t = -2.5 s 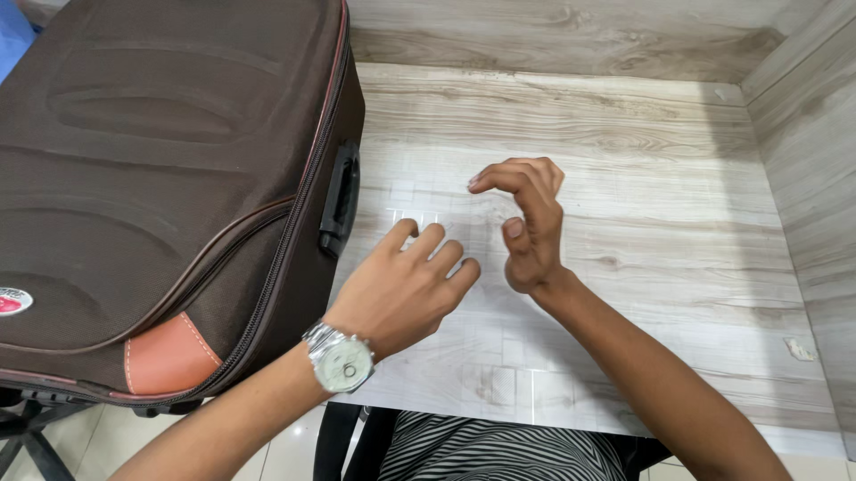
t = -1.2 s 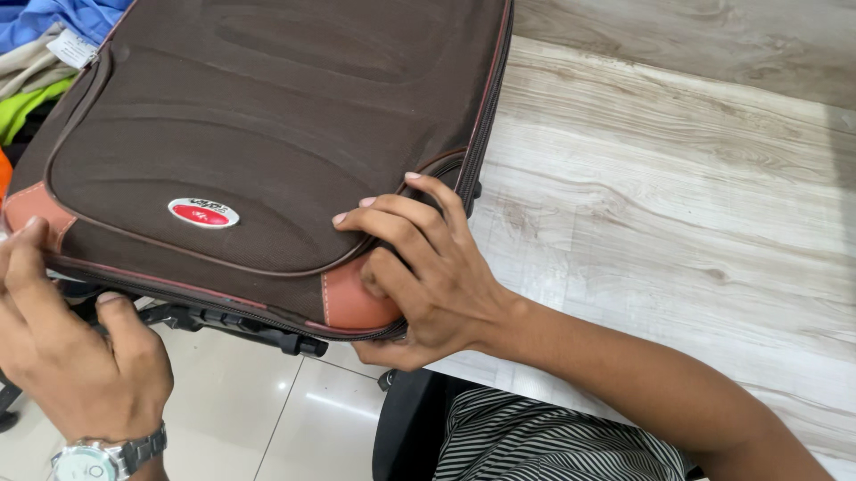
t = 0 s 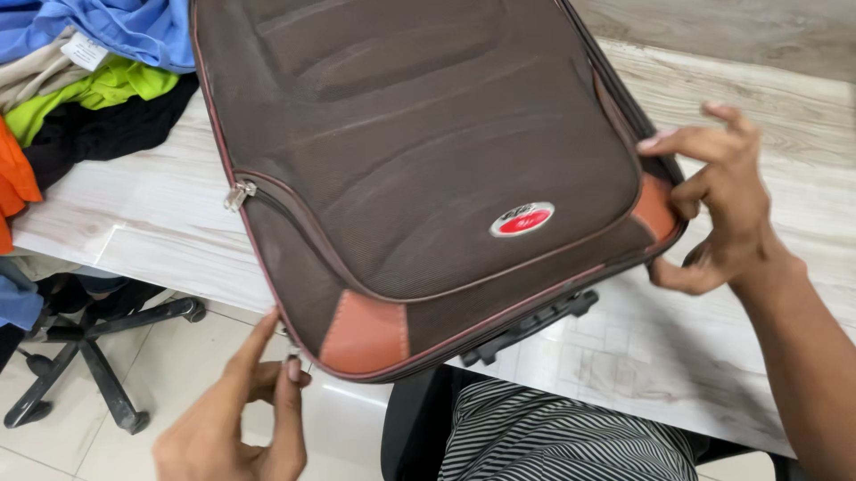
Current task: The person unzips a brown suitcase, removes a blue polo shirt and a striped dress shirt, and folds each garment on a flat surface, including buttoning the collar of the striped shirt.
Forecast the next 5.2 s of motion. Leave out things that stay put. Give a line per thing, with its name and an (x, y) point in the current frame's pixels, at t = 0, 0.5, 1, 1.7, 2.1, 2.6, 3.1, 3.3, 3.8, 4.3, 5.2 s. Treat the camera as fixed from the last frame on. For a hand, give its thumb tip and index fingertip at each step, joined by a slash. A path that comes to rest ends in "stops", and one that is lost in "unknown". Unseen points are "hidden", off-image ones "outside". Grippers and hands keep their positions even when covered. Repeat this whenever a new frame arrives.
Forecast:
brown suitcase: (421, 140) (448, 117) (447, 118) (451, 110) (477, 92) (506, 95) (442, 112) (429, 120) (434, 130) (453, 127) (423, 129)
left hand: (287, 368)/(271, 311) (439, 352)/(453, 323) (455, 349)/(471, 321) (487, 325)/(480, 306) (612, 299)/(616, 275) (580, 299)/(596, 273) (426, 327)/(437, 286) (422, 323)/(427, 286) (587, 273)/(601, 243) (601, 276)/(595, 258) (499, 384)/(504, 371)
right hand: (649, 244)/(688, 218) (480, 355)/(497, 328) (472, 343)/(478, 332) (613, 304)/(646, 318) (662, 225)/(686, 237) (620, 269)/(637, 277) (475, 318)/(506, 331) (523, 304)/(551, 320) (601, 276)/(622, 294) (648, 264)/(676, 283) (624, 214)/(645, 237)

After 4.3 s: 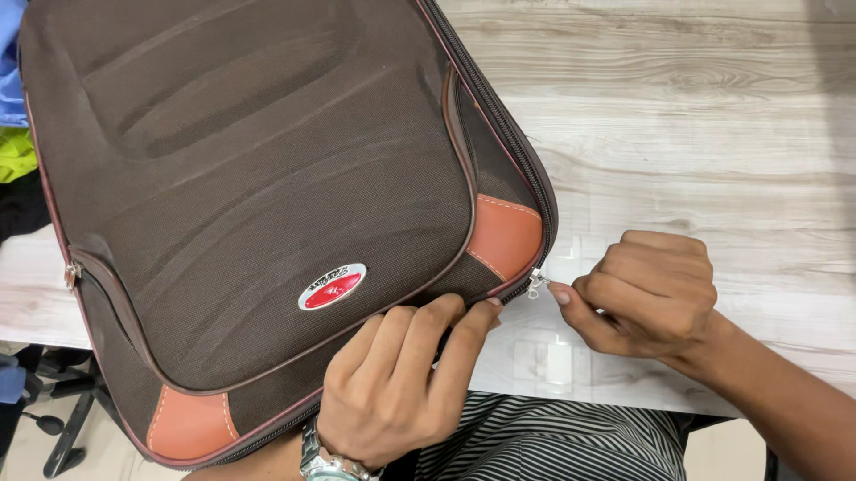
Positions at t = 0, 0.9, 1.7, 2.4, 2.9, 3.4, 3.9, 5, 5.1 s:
brown suitcase: (267, 180) (247, 183) (224, 160) (229, 179) (240, 185) (178, 184) (209, 205) (226, 199) (223, 201)
left hand: (483, 318)/(474, 298) (395, 445)/(396, 433) (484, 281)/(465, 243) outside outside outside outside outside outside
right hand: (558, 277)/(591, 297) (529, 219)/(558, 242) (472, 101)/(481, 93) outside outside (442, 14)/(452, 18) outside outside outside

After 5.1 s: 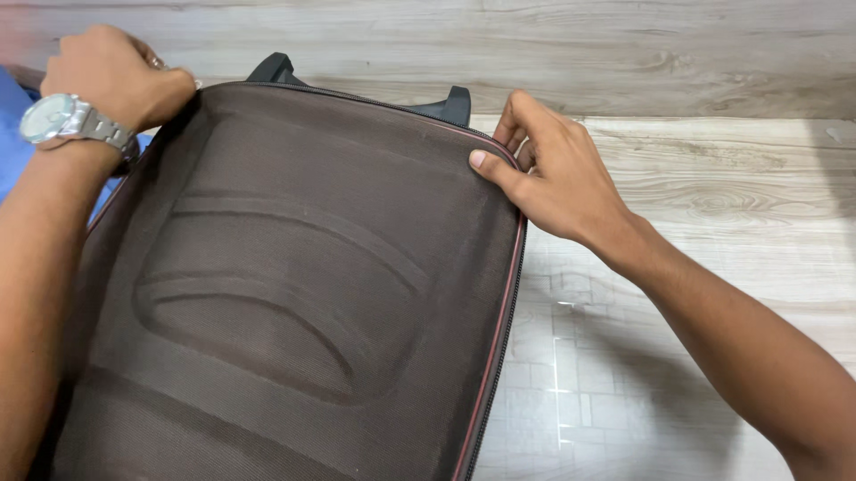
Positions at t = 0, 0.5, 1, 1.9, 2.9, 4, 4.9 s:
brown suitcase: (261, 354) (249, 344) (231, 385) (258, 351) (264, 314) (258, 318) (252, 326)
left hand: (169, 79)/(151, 81) (150, 135)/(126, 144) outside unknown
right hand: (479, 158)/(504, 150) (497, 148)/(524, 164) (577, 93)/(536, 103) (401, 285)/(423, 286) (394, 243)/(418, 249) (395, 248)/(417, 256) (397, 237)/(411, 242)

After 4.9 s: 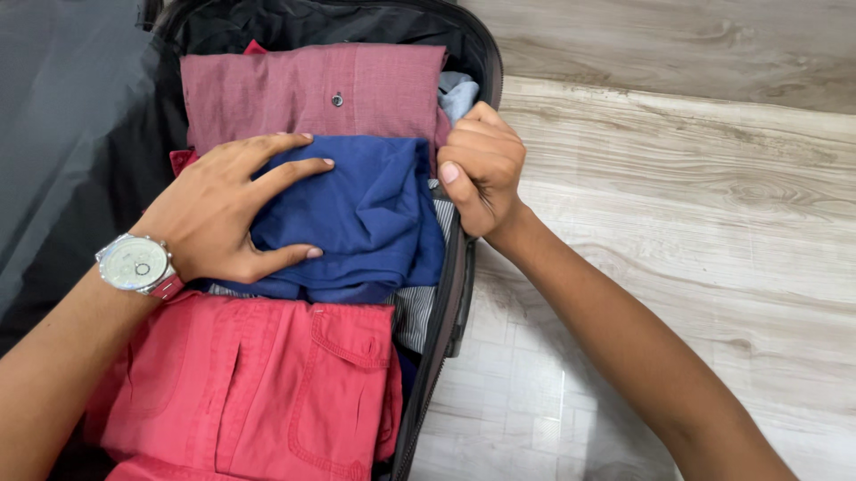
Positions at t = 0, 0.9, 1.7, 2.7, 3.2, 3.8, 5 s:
brown suitcase: (288, 247) (312, 222) stops
blue polo shirt: (328, 218) (342, 230) (615, 248) (720, 327) (771, 271) (720, 237) (635, 234)
left hand: (315, 254)/(325, 166) (343, 205)/(346, 157) (593, 192)/(591, 155) (769, 305)/(771, 240) (774, 290)/(813, 255) (731, 161)/(774, 137) (652, 274)/(698, 236)
right hand: (444, 168)/(453, 178) (418, 196)/(402, 168) outside outside outside outside (685, 246)/(703, 197)

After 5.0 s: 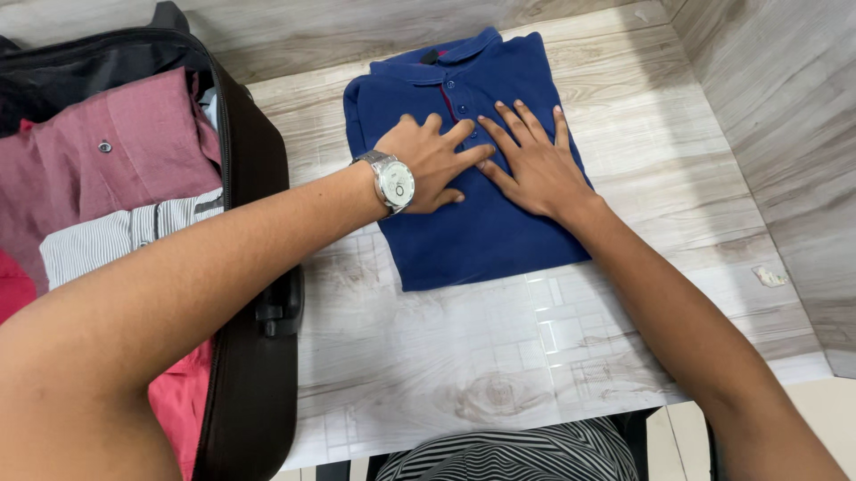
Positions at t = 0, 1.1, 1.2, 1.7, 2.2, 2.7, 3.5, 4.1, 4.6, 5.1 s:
blue polo shirt: (468, 167) (495, 196) stops
left hand: (458, 201)/(483, 152) (467, 140)/(457, 105) (469, 149)/(458, 113) (469, 140)/(460, 109) (469, 143)/(456, 101) (473, 140)/(485, 89) (474, 125)/(472, 101) (470, 117)/(467, 110) (471, 121)/(466, 113) (482, 132)/(470, 123)
right hand: (482, 164)/(482, 115) (497, 179)/(513, 149) (497, 166)/(517, 154) (474, 128)/(491, 104) (487, 119)/(489, 111) (474, 126)/(490, 112) (477, 117)/(494, 110) (475, 113)/(484, 108) (473, 115)/(484, 113) (484, 121)/(492, 127)

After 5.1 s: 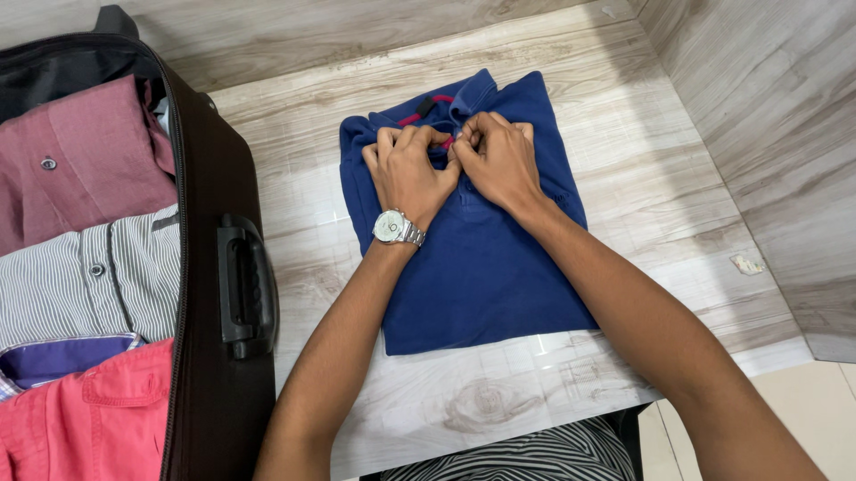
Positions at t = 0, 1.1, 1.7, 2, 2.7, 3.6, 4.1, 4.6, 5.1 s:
blue polo shirt: (471, 220) (476, 225) (476, 228) (476, 227) (475, 228) (475, 228) (475, 225) (450, 192) (446, 183)
left hand: (457, 152)/(444, 143) (463, 149)/(449, 139) (465, 148)/(451, 148) (465, 145)/(452, 142) (455, 139)/(448, 139) (459, 143)/(454, 140) (440, 123)/(430, 111) (444, 148)/(430, 120) (422, 138)/(430, 129)
right hand: (458, 141)/(467, 146) (462, 138)/(471, 140) (477, 127)/(472, 143) (475, 127)/(474, 149) (465, 129)/(465, 135) (464, 141)/(463, 137) (480, 114)/(480, 114) (445, 99)/(451, 88) (435, 139)/(448, 135)

